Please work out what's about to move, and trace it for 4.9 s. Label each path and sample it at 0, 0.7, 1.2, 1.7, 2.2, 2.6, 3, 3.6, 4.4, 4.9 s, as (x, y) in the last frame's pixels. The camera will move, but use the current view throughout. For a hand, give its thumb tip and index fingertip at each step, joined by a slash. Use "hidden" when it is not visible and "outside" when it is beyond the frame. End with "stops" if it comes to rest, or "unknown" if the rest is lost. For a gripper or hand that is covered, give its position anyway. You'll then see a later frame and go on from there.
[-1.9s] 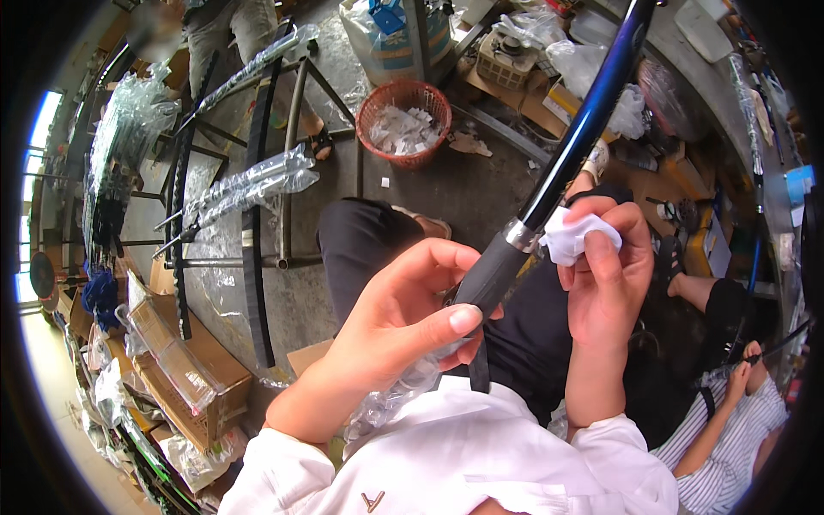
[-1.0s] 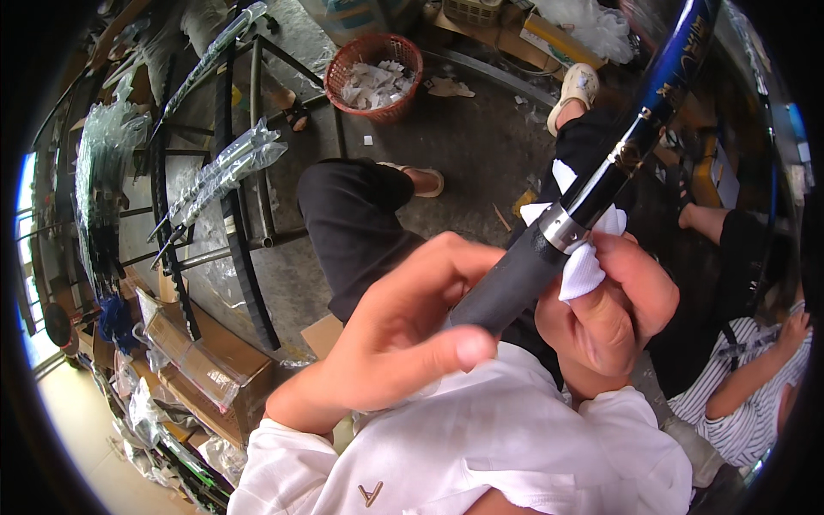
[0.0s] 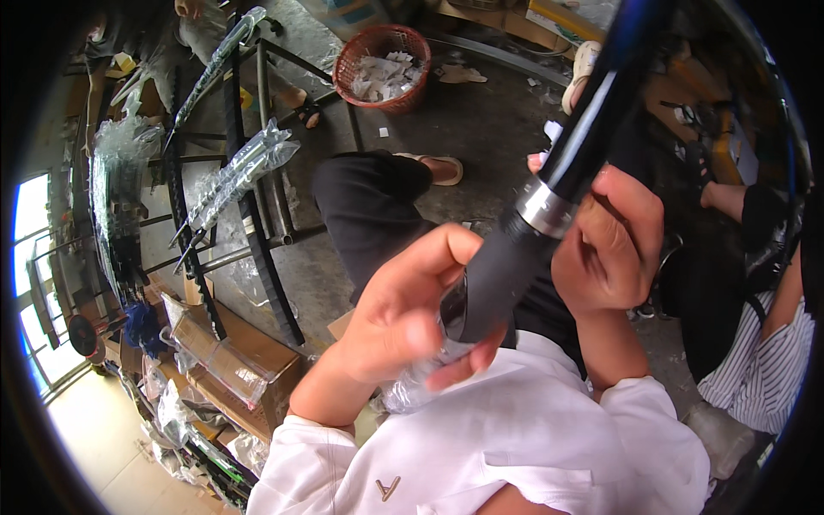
blue and black fishing rod with plastic-wrapped handle: (507, 264) (508, 245) (496, 244) (491, 242) (123, 231) (191, 185) (213, 175) (199, 148) stops
small white wiping cloth: (554, 134) (573, 192) (512, 214) (540, 171) (526, 169) (507, 165) (482, 164) (463, 173) (510, 165) (522, 171)
left hand: (431, 304)/(509, 304) (447, 334)/(429, 272) (436, 318)/(422, 273) (380, 247)/(462, 300) (86, 244)/(99, 208) (172, 198)/(179, 185) (200, 176)/(199, 178) (157, 103)/(156, 92) unknown
right hand: (557, 208)/(568, 191) (552, 215)/(549, 206) (493, 239)/(470, 246) (520, 208)/(519, 196) (539, 182)/(528, 170) (521, 174)/(507, 163) (493, 170)/(483, 159) (469, 180)/(462, 175) (514, 165)/(513, 157) (527, 167)/(526, 158)

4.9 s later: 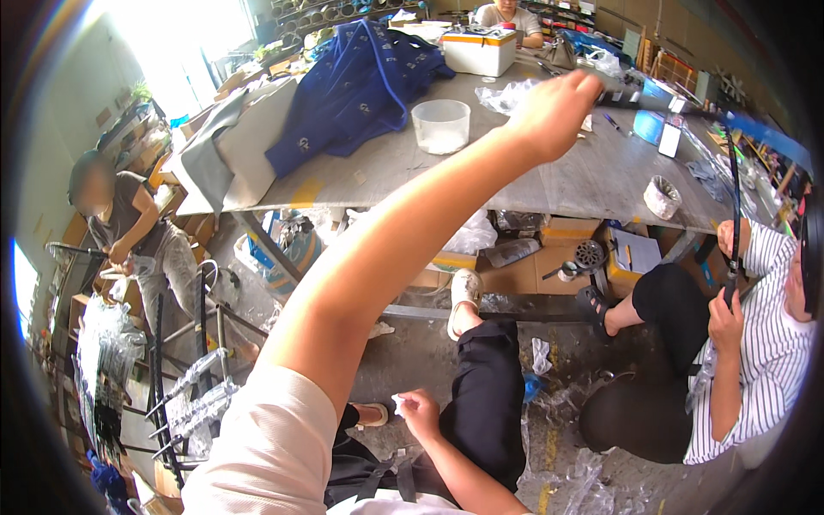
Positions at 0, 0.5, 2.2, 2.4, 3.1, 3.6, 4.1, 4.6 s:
blue and black fishing rod with plastic-wrapped handle: (648, 102) (256, 93) (333, 449) (337, 447) (277, 432) (279, 425) (297, 415) (294, 412)
small white wiping cloth: (399, 406) (406, 407) (354, 418) (361, 411) (393, 318) (449, 200) (484, 126) (488, 124)
left hand: (582, 112)/(587, 96) (294, 128)/(354, 101) (301, 471)/(304, 448) (294, 458)/(310, 444) (256, 434)/(274, 429) (260, 419)/(273, 411) (279, 404)/(284, 404) (279, 405)/(282, 402)
right hand: (402, 401)/(400, 396) (407, 401)/(404, 399) (353, 425)/(349, 418) (357, 425)/(354, 418) (401, 305)/(390, 305) (454, 108)/(457, 104) (452, 147)/(455, 133) (460, 132)/(459, 126)

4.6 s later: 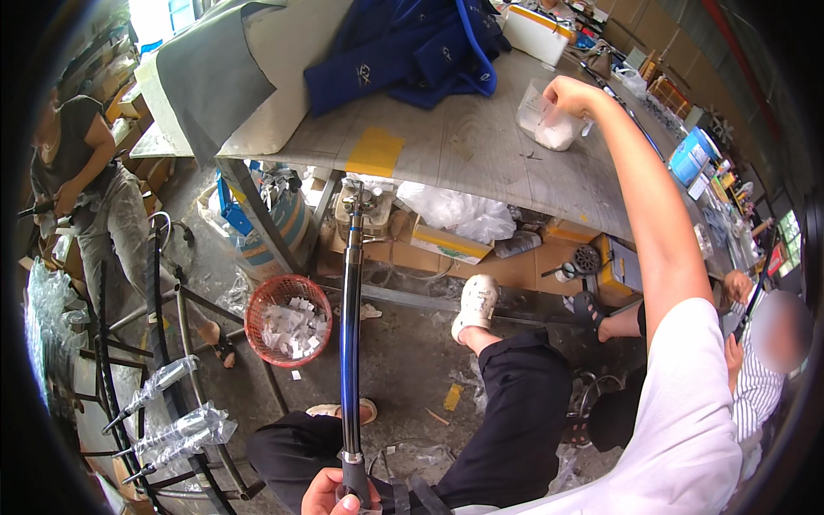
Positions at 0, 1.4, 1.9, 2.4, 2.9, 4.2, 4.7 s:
blue and black fishing rod with plastic-wrapped handle: (355, 480) (361, 493) (372, 498) outside (363, 512) outside outside
small white wiping cloth: (586, 126) (586, 363) outside outside outside outside outside
small white paper card: hidden (549, 308) outside outside outside (509, 498) outside
left hand: (363, 495)/(354, 484) outside/(370, 494) outside outside outside/(404, 510) outside outside
right hand: (553, 123)/(547, 114) (574, 306)/(566, 282) outside outside outside (512, 507)/(526, 491) outside

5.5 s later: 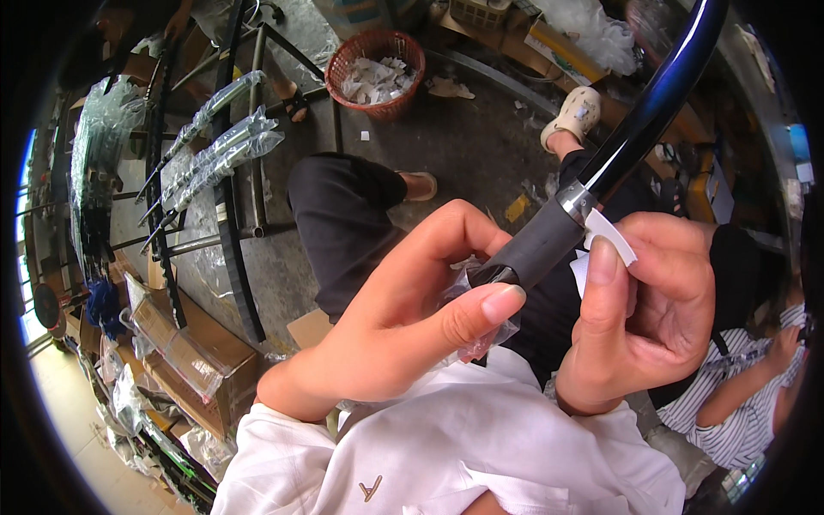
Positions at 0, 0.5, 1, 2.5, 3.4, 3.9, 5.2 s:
blue and black fishing rod with plastic-wrapped handle: (538, 245) (539, 242) (525, 262) (520, 265) (521, 263) (499, 238) (336, 161)
small white wiping cloth: (583, 274) (624, 287) (597, 292) (580, 305) (619, 303) (621, 293) (417, 98)
small white paper card: (610, 237) (695, 235) (621, 267) (586, 266) (574, 258) (657, 231) hidden
left hand: (521, 296)/(505, 267) (517, 293)/(507, 261) (491, 274)/(516, 274) (526, 324)/(473, 266) (520, 323)/(478, 269) (496, 281)/(482, 235) (340, 177)/(346, 159)
right hand: (598, 248)/(625, 248) (667, 258)/(674, 230) (613, 277)/(630, 258) (589, 276)/(600, 267) (581, 269)/(589, 263) (653, 244)/(647, 211) (426, 85)/(415, 78)

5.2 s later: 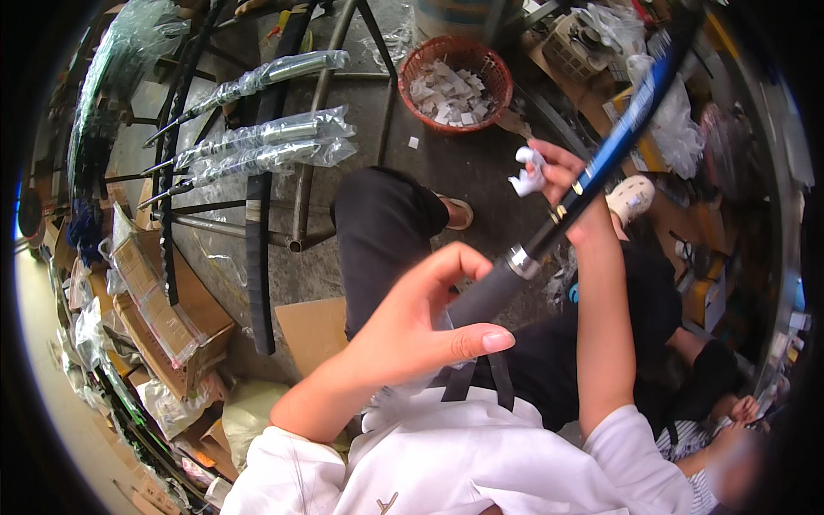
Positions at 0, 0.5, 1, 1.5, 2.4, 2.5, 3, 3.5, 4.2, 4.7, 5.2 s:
blue and black fishing rod with plastic-wrapped handle: (491, 294) (554, 325) (585, 445) (592, 442) (601, 446) (601, 446) (601, 447) (589, 442) (593, 454) (589, 445) (598, 447)
small white wiping cloth: (528, 173) (569, 377) (626, 436) (629, 439) (624, 434) (614, 419) (640, 438) (643, 449) (639, 440) (636, 418) (636, 448)
left hand: (509, 338)/(491, 282) (574, 376)/(577, 309) (586, 492)/(585, 413) (588, 474)/(575, 434) (587, 472)/(580, 445) (585, 469)/(584, 449) (596, 475)/(594, 417) (575, 480)/(576, 435) (581, 484)/(581, 448) (589, 462)/(582, 433) (590, 476)/(583, 437)
right hand: (545, 165)/(532, 148) (579, 379)/(593, 342) (610, 427)/(642, 439) (611, 429)/(634, 464) (605, 420)/(630, 443) (600, 403)/(624, 415) (631, 429)/(653, 438) (630, 450)/(655, 456) (626, 453)/(644, 456) (631, 428)/(647, 432) (624, 441)/(644, 451)

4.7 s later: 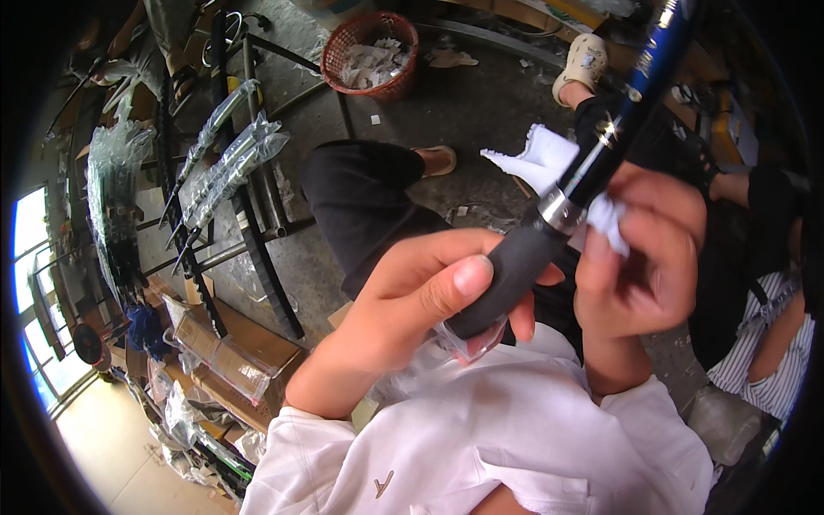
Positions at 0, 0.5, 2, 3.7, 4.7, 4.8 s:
blue and black fishing rod with plastic-wrapped handle: (520, 259) (528, 254) (524, 248) (530, 258) (395, 199) (386, 190)
small white wiping cloth: (573, 187) (617, 242) (573, 243) (571, 280) (643, 145) (667, 96)
left hand: (483, 264)/(533, 259) (528, 305)/(503, 249) (498, 281)/(519, 266) (521, 332)/(480, 259) (403, 231)/(421, 187) (392, 215)/(409, 177)
right hand: (589, 214)/(615, 202) (593, 242)/(629, 236) (569, 232)/(573, 240) (575, 257)/(515, 166) (643, 75)/(614, 49) (661, 30)/(646, 9)

